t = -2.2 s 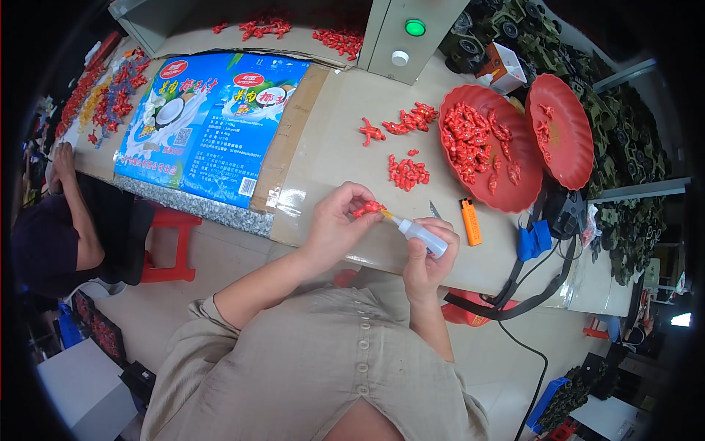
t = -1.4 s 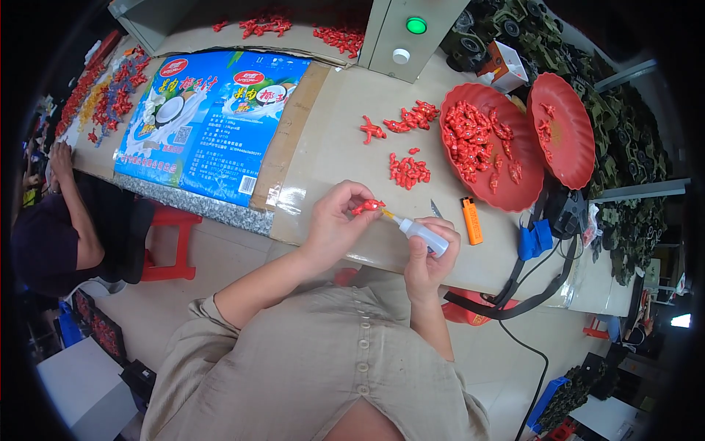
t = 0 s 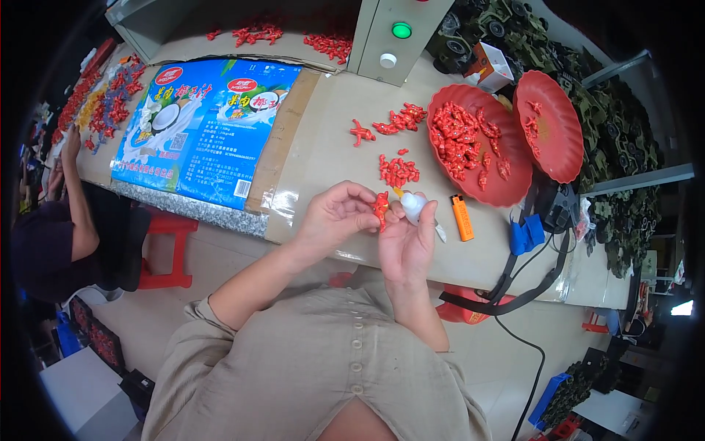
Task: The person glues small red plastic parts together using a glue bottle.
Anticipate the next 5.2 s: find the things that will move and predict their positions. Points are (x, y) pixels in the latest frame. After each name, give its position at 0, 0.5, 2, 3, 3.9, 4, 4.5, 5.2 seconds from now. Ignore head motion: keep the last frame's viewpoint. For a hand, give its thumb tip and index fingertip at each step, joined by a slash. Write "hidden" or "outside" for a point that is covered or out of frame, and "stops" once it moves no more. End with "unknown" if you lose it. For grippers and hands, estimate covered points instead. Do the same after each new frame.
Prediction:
white glue bottle with yellow nozzle: (412, 205) (409, 215) (417, 228) (407, 228) (414, 228) (415, 228) (413, 223) (412, 223)
red plastic toy figure body: (381, 207) (362, 201) (359, 209) (358, 199) (357, 199) (356, 199) (350, 217) (351, 221)
left hand: (375, 225)/(375, 202) (357, 210)/(366, 199) (357, 212)/(368, 204) (355, 206)/(361, 190) (354, 203)/(361, 190) (352, 202)/(360, 192) (351, 200)/(358, 220) (356, 203)/(360, 222)
right hand: (440, 206)/(421, 196) (436, 215)/(419, 205) (418, 230)/(426, 219) (417, 229)/(417, 220) (423, 229)/(423, 220) (427, 228)/(424, 219) (422, 222)/(422, 213) (414, 220)/(419, 212)

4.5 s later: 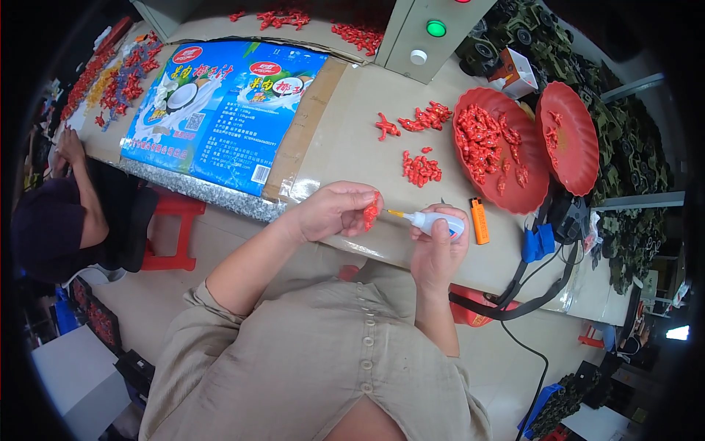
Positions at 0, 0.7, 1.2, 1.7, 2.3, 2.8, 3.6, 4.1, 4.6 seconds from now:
white glue bottle with yellow nozzle: (434, 223) (433, 222) (436, 228) (430, 234) (431, 235) (459, 220) (440, 190) (442, 194) (441, 240)
red plastic toy figure body: (371, 212) (372, 215) (373, 216) (373, 217) (373, 218) (377, 211) (390, 216) (392, 215) (401, 218)
left hand: (373, 194)/(378, 215) (378, 198)/(380, 217) (378, 199)/(380, 218) (380, 199)/(380, 218) (379, 199)/(379, 219) (377, 193)/(383, 211) (382, 203)/(394, 211) (382, 205)/(393, 209) (395, 213)/(404, 214)
right hand: (444, 222)/(443, 213) (436, 219)/(441, 212) (435, 226)/(443, 218) (422, 234)/(438, 224) (423, 235)/(440, 226) (456, 228)/(464, 211) (424, 187)/(436, 186) (428, 191)/(433, 186) (430, 224)/(430, 225)

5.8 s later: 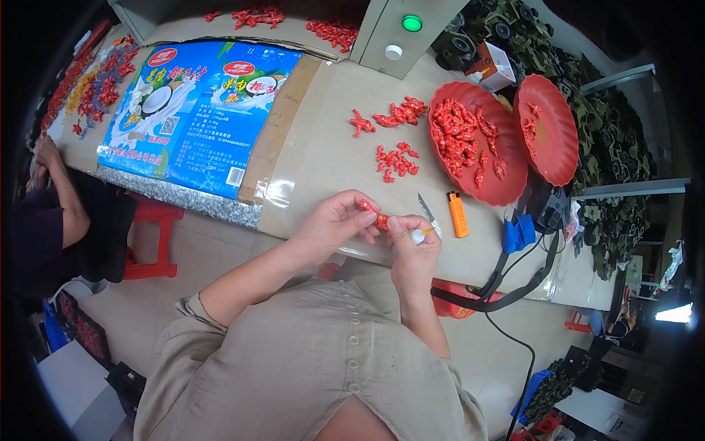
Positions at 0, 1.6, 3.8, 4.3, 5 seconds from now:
white glue bottle with yellow nozzle: (418, 236) (410, 236) hidden (404, 242) (402, 250)
small red plastic limb piece: (384, 222) (383, 222) hidden (378, 226) (376, 233)

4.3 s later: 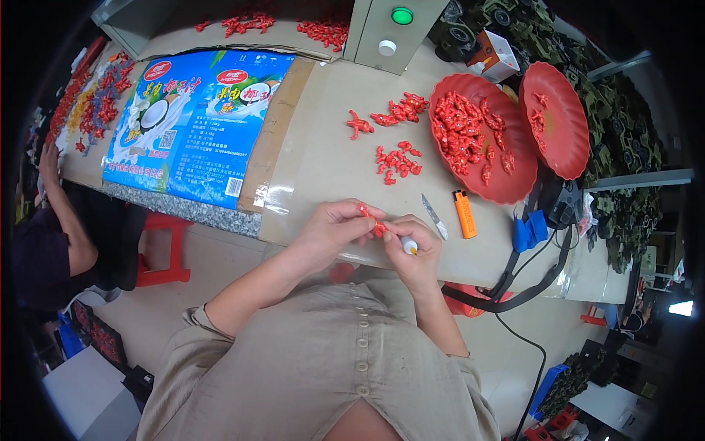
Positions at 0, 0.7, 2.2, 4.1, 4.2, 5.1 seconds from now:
white glue bottle with yellow nozzle: (409, 245) (406, 253) (406, 247) (418, 226) stops

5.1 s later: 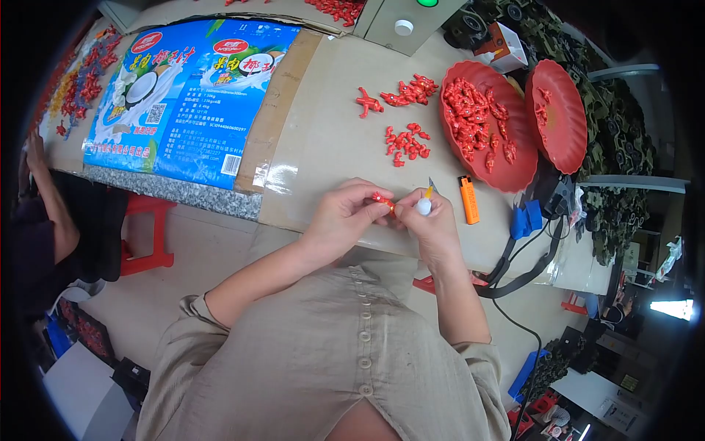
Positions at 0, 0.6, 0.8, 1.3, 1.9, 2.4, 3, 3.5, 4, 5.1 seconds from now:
white glue bottle with yellow nozzle: (424, 205) (424, 203) (424, 205) (421, 217) (426, 219) (427, 225) (425, 222) (431, 206) (446, 195) (427, 212)
red plastic toy figure body: (382, 202) (384, 198) (382, 197) (384, 195) (371, 155) (379, 93) stops
small red plastic limb piece: (392, 206) (393, 206) (391, 205) (391, 202) (377, 160) hidden hidden hidden hidden hidden
red plastic toy figure body: hidden hidden hidden hidden hidden hidden hidden (347, 136) (383, 184) (372, 182)
left hand: (386, 208)/(394, 200) (384, 203)/(389, 196) (384, 200)/(391, 195) (381, 199)/(390, 196) (372, 158)/(366, 156) (332, 58)/(322, 52) (274, 17)/(278, 12) (337, 133)/(350, 128) (384, 199)/(384, 181) (384, 191)/(375, 174)
right hand: (398, 209)/(400, 210) (399, 206)/(399, 206) (398, 206)/(397, 203) (397, 209)/(395, 201) (401, 207)/(401, 197) (405, 212)/(404, 209) (405, 221)/(417, 198) (439, 210)/(435, 191) (464, 204)/(456, 189) (417, 221)/(434, 205)

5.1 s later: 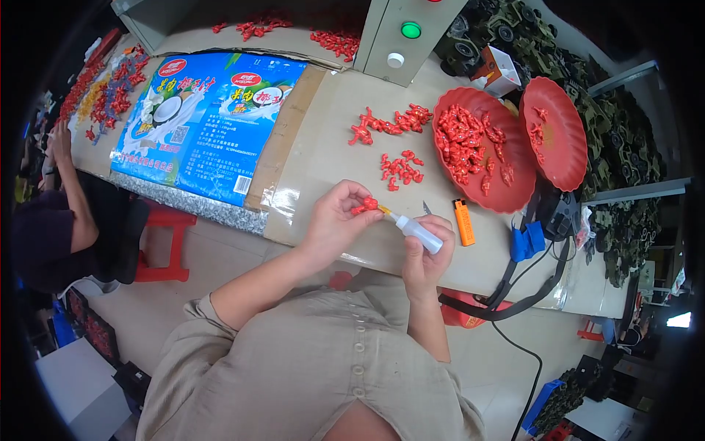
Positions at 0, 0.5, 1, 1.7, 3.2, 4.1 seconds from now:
white glue bottle with yellow nozzle: (419, 233) (419, 233) (420, 233) hidden (434, 221) (425, 210)
red plastic toy figure body: (368, 205) (368, 205) (369, 205) (368, 206) (370, 206) (391, 209)
left hand: (379, 214)/(371, 198) (380, 215)/(371, 199) (380, 216)/(372, 200) (379, 216)/(372, 200) (379, 215)/(368, 196) (381, 221)/(390, 203)

